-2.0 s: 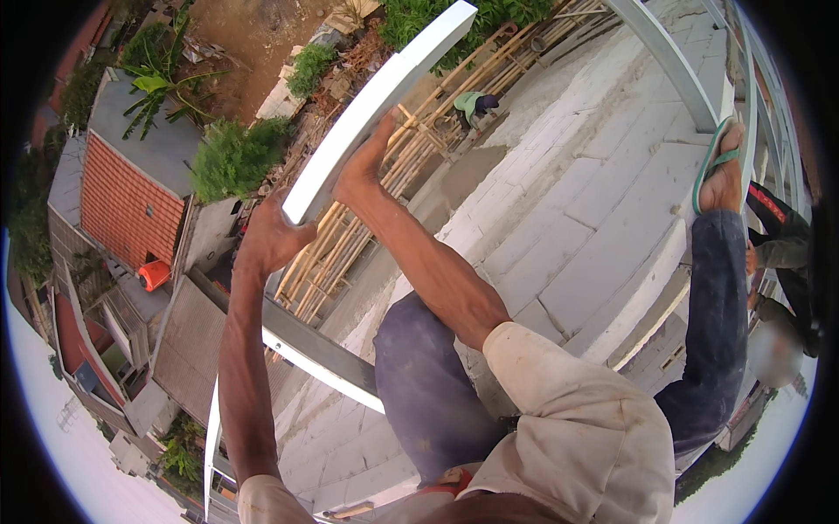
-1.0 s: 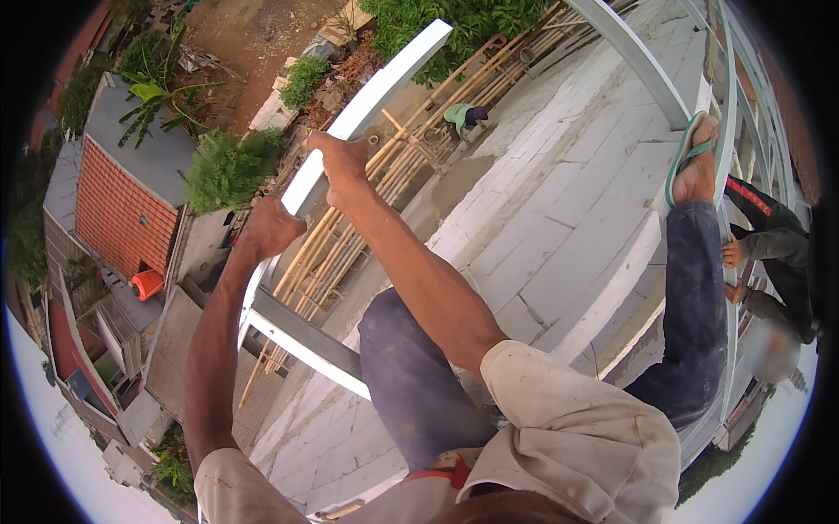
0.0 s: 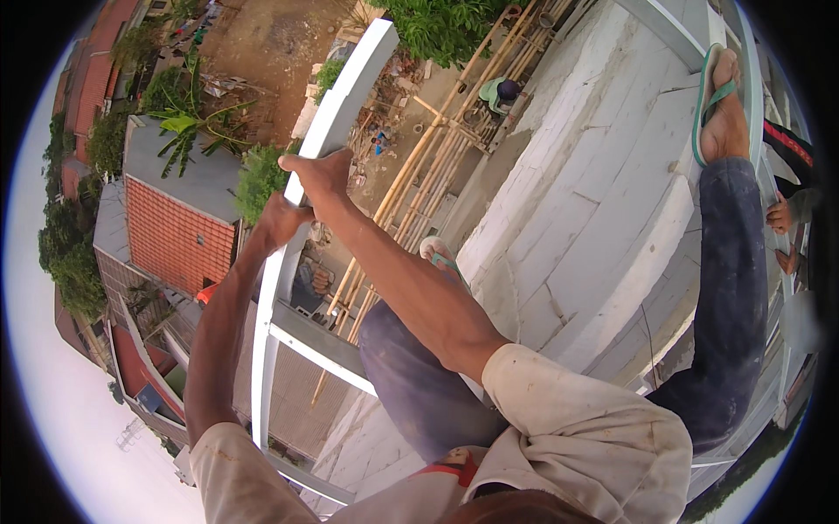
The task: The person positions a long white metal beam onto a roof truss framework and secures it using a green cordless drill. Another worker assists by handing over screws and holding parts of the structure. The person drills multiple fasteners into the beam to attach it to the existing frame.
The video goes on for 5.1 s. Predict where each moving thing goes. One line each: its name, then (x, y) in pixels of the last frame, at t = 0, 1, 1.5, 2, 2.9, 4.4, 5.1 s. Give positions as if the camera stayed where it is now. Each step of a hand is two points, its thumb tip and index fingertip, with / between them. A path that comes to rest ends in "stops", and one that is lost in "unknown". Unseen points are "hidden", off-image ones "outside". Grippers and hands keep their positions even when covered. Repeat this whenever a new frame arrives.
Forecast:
short white metal beam: (334, 111) (339, 124) (338, 145) (347, 179) (335, 164) (355, 142) (336, 138)
left hand: (314, 219)/(300, 217) (258, 244)/(272, 240) (286, 354)/(273, 336) (288, 362)/(274, 344) (283, 360)/(273, 339) (280, 352)/(270, 336) (280, 351)/(272, 332)
right hand: (291, 159)/(321, 155) (298, 157)/(335, 146) (311, 140)/(320, 134) (314, 138)/(329, 132) (314, 131)/(327, 137) (344, 126)/(342, 126) (314, 127)/(350, 140)

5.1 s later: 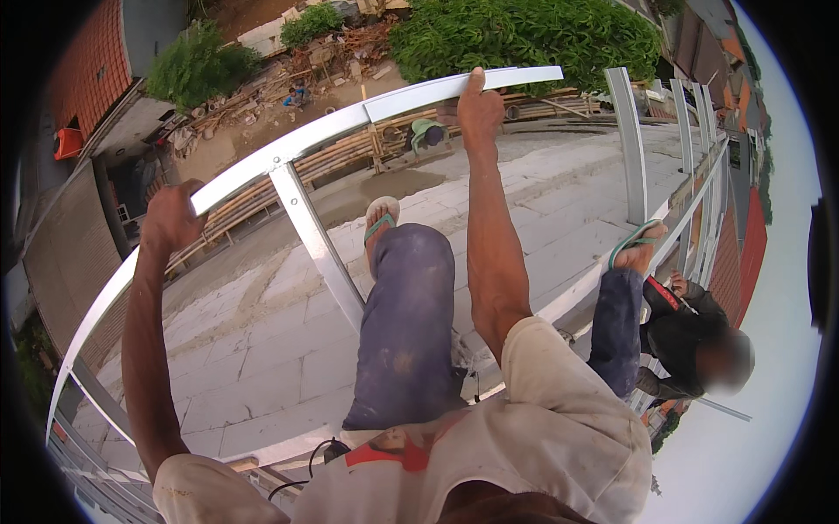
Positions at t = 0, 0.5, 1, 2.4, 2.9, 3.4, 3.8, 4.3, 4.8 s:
short white metal beam: (465, 84) (476, 81) (468, 77) (485, 75) (492, 78) (484, 80) (481, 81) (484, 82) (493, 107)
left hand: (196, 215)/(198, 186) (194, 215)/(198, 184) (203, 213)/(192, 170) (445, 95)/(430, 77) (443, 89)/(437, 80) (459, 96)/(448, 81) (457, 94)/(445, 75) (455, 95)/(447, 76) (458, 125)/(469, 99)
right hand: (477, 67)/(459, 92) (474, 71)/(458, 86) (457, 66)/(443, 83) (471, 60)/(470, 90) (463, 101)/(477, 61) (471, 86)/(471, 69) (463, 62)/(469, 63) (470, 89)/(475, 66) (497, 113)/(493, 98)

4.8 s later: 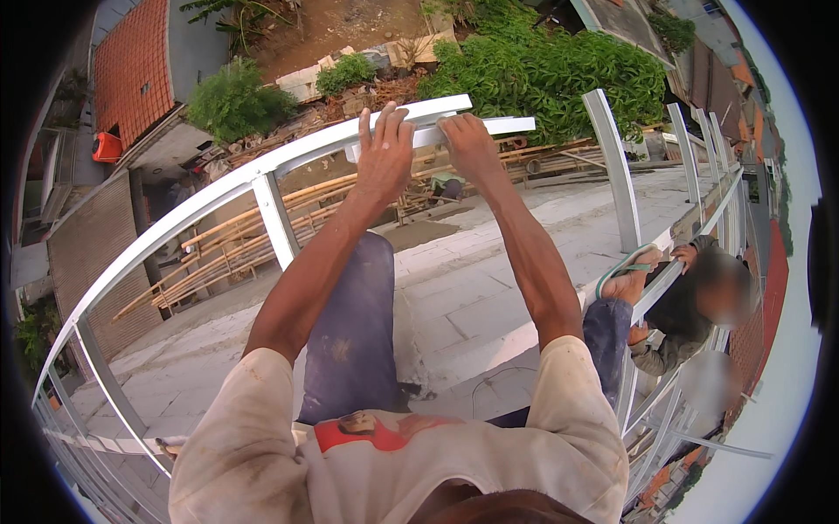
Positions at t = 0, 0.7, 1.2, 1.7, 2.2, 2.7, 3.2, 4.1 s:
short white metal beam: (440, 131) (436, 125) (421, 114) (421, 113) (428, 112) (434, 109) (440, 110) (444, 105)
left hand: (407, 149)/(410, 123) (396, 158)/(389, 127) (382, 134)/(379, 107) (394, 129)/(384, 113) (400, 129)/(389, 114) (407, 125)/(399, 110) (420, 126)/(403, 109) (408, 130)/(394, 102)
right hand: (451, 139)/(445, 124) (453, 116)/(448, 112) (435, 109)/(433, 114) (442, 109)/(441, 112) (444, 110)/(445, 112) (453, 105)/(444, 109) (465, 96)/(448, 100) (444, 91)/(440, 94)

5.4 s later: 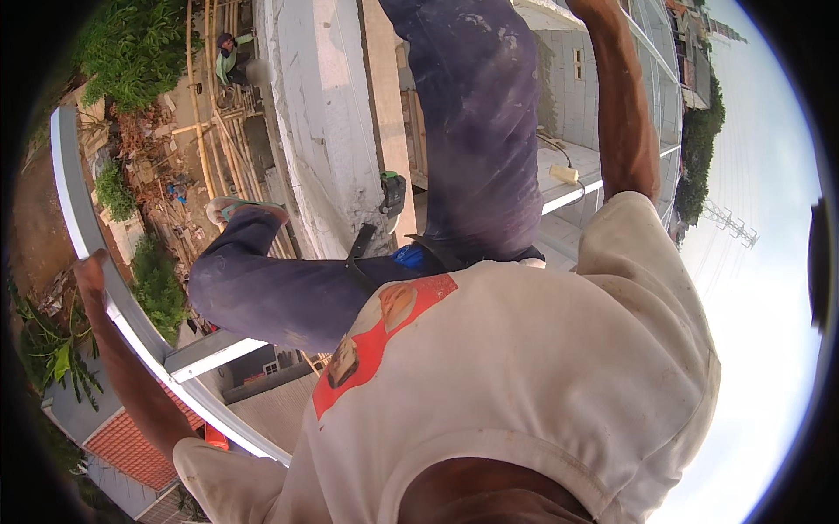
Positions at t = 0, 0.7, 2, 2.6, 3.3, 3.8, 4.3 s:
short white metal beam: (79, 216) (89, 211) (74, 243) (70, 237) (68, 260) (82, 253) (81, 237)
green cordless drill: (392, 194) (392, 194) (391, 183) hidden hidden (411, 149) hidden
left hand: (100, 250)/(101, 255) (104, 243)/(105, 246) (91, 266)/(91, 268) (92, 266)/(92, 269) (93, 282)/(90, 280) (92, 262)/(94, 263) (97, 255)/(99, 257)
right hand: outside (504, 131)/(498, 116) (394, 141)/(388, 139) (379, 172)/(381, 177) (413, 157)/(408, 152) (399, 159)/(398, 163) (388, 73)/(392, 75)

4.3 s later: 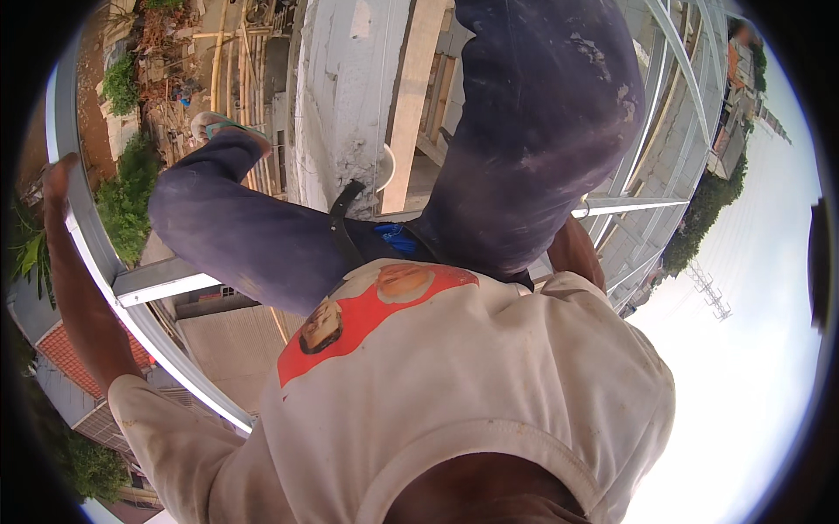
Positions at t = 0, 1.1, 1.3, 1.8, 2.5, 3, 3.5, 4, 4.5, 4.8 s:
short white metal beam: (63, 138) (70, 110) (70, 112) (75, 108) (64, 120) (64, 123) (63, 117) (69, 111) (74, 109) (79, 96)
green cordless drill: hidden (649, 103) (629, 90) (593, 110) (547, 123) (551, 139) (544, 110) (548, 98) stops
left hand: (74, 158)/(76, 159) (81, 145)/(81, 141) (80, 146)/(81, 143) (86, 145)/(83, 146) (72, 128)/(55, 154) (73, 130)/(53, 163) (70, 123)/(58, 148) (79, 129)/(60, 142) (88, 143)/(84, 144) (91, 134)/(85, 136)
right hand: (433, 26)/(436, 30) (608, 88)/(604, 87) (598, 82)/(593, 80) (562, 103)/(560, 93) (551, 105)/(554, 91) (543, 122)/(558, 100) (548, 104)/(560, 84) (548, 96)/(572, 66) (545, 101)/(570, 70) (554, 104)/(568, 75)

